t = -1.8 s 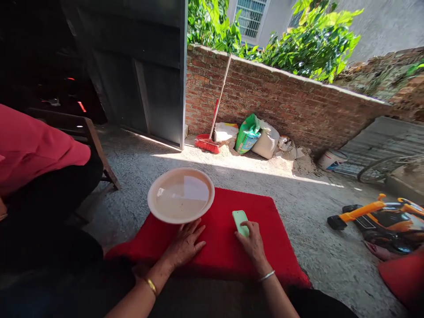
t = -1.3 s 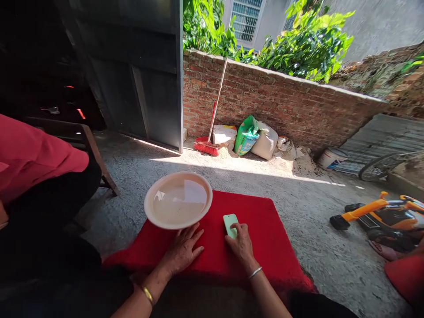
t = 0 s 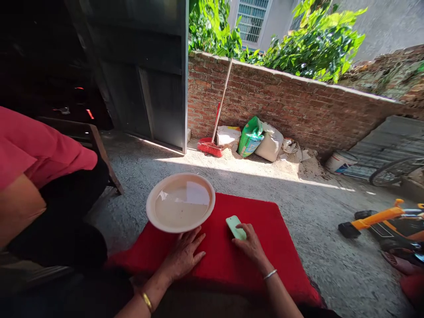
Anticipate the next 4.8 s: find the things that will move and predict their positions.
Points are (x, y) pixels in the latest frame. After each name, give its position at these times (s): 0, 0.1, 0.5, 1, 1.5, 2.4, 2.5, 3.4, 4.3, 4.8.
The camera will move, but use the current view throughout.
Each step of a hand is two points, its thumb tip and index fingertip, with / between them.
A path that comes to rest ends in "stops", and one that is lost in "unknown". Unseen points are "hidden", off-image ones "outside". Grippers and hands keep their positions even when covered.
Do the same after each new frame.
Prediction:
light green scrub brush: (237, 228) (244, 223) (250, 208) (254, 218) (258, 230) (237, 248) (274, 248) (285, 263) (232, 266) (255, 262)
left hand: (201, 252)/(205, 235) (201, 252)/(206, 236) (200, 253)/(205, 236) (200, 253)/(205, 236) (201, 250)/(205, 234) (202, 246)/(205, 233) stops
right hand: (239, 234)/(239, 226) (242, 232)/(242, 224) (246, 215)/(249, 210) unknown

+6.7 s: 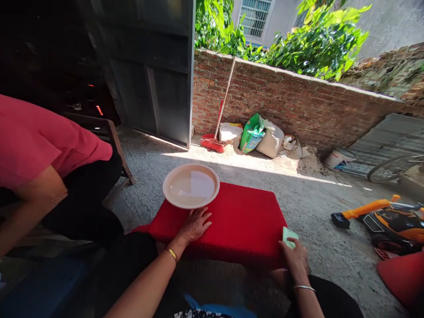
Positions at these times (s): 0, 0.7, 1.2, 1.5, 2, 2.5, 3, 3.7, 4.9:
light green scrub brush: (290, 238) (267, 245) (259, 239) (200, 239) (222, 222) (252, 217) (211, 224) (215, 238) (247, 218)
left hand: (209, 221)/(211, 214) (209, 222)/(212, 215) (197, 227)/(202, 221) (189, 221)/(192, 221) (181, 219)/(184, 218) (181, 220)/(184, 218) (183, 221)/(186, 215) stops
right hand: (280, 239)/(285, 241) (259, 253)/(263, 248) (252, 244)/(257, 241) (201, 255)/(199, 245) (216, 232)/(220, 226) (242, 221)/(248, 219) (211, 235)/(212, 228) (216, 251)/(216, 242) (239, 225)/(244, 222)

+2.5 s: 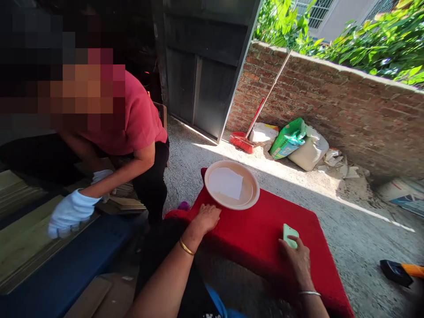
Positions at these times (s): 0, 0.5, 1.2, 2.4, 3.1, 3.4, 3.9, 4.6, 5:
light green scrub brush: (290, 236) (246, 230) (249, 247) (284, 235) (295, 233) (245, 225) (294, 231) (323, 262) (279, 242)
left hand: (217, 217)/(219, 215) (218, 218)/(220, 212) (219, 219)/(220, 215) (219, 220)/(220, 215) (219, 221)/(220, 217) (219, 220)/(222, 215) (219, 221)/(221, 215) (233, 234)/(238, 224) (234, 236)/(238, 223)
right hand: (279, 236)/(284, 237) (245, 242)/(246, 234) (250, 261)/(250, 251) (275, 240)/(279, 238) (285, 233)/(290, 234) (245, 235)/(245, 228) (283, 231)/(288, 232) (309, 261)/(312, 258) (276, 256)/(278, 246)

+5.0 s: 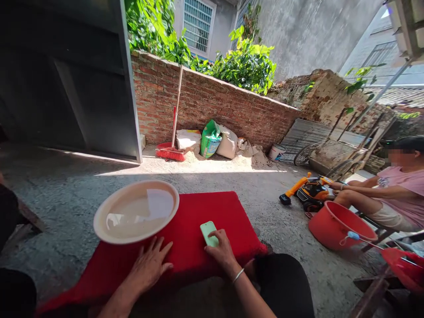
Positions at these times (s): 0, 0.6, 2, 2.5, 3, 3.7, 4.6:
light green scrub brush: (210, 234) (202, 242) (214, 245) (238, 215) (240, 212) (242, 207) (225, 198)
left hand: (166, 262)/(171, 243) (169, 263)/(172, 241) (170, 263)/(172, 241) (171, 263)/(173, 240) (174, 265)/(173, 240) stops
right hand: (210, 249)/(210, 238) (204, 254)/(202, 245) (216, 255)/(215, 247) (232, 220)/(235, 218) unknown

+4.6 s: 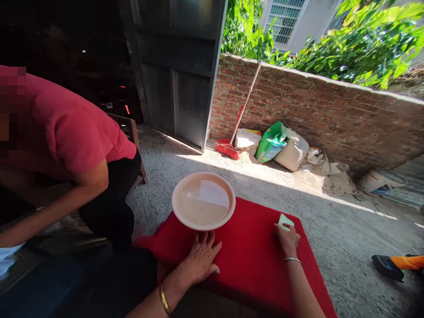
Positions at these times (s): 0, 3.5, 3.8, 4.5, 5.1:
light green scrub brush: (286, 223) (297, 216) (244, 201) (266, 217) (277, 229)
left hand: (220, 271)/(221, 243) (304, 225)/(295, 218) (250, 206)/(244, 199) (272, 226)/(265, 215) (284, 240)/(277, 225)

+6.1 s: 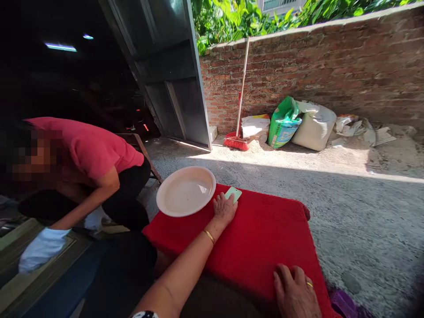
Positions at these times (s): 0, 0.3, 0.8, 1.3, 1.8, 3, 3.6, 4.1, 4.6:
light green scrub brush: (231, 196) (255, 206) (232, 203) (291, 248) (224, 231) (206, 259) (218, 227) (215, 225) (183, 236)
left hand: (236, 202)/(233, 194) (261, 216)/(256, 205) (237, 210)/(233, 201) (295, 264)/(287, 240) (227, 246)/(225, 230) (206, 277)/(208, 254) (220, 240)/(218, 224) (217, 236)/(215, 222) (187, 245)/(187, 232)
right hand: (279, 273)/(278, 267) (283, 272)/(282, 268) (299, 278)/(299, 276) (321, 281)/(322, 281) (317, 281)/(317, 279) (293, 278)/(293, 274) unknown

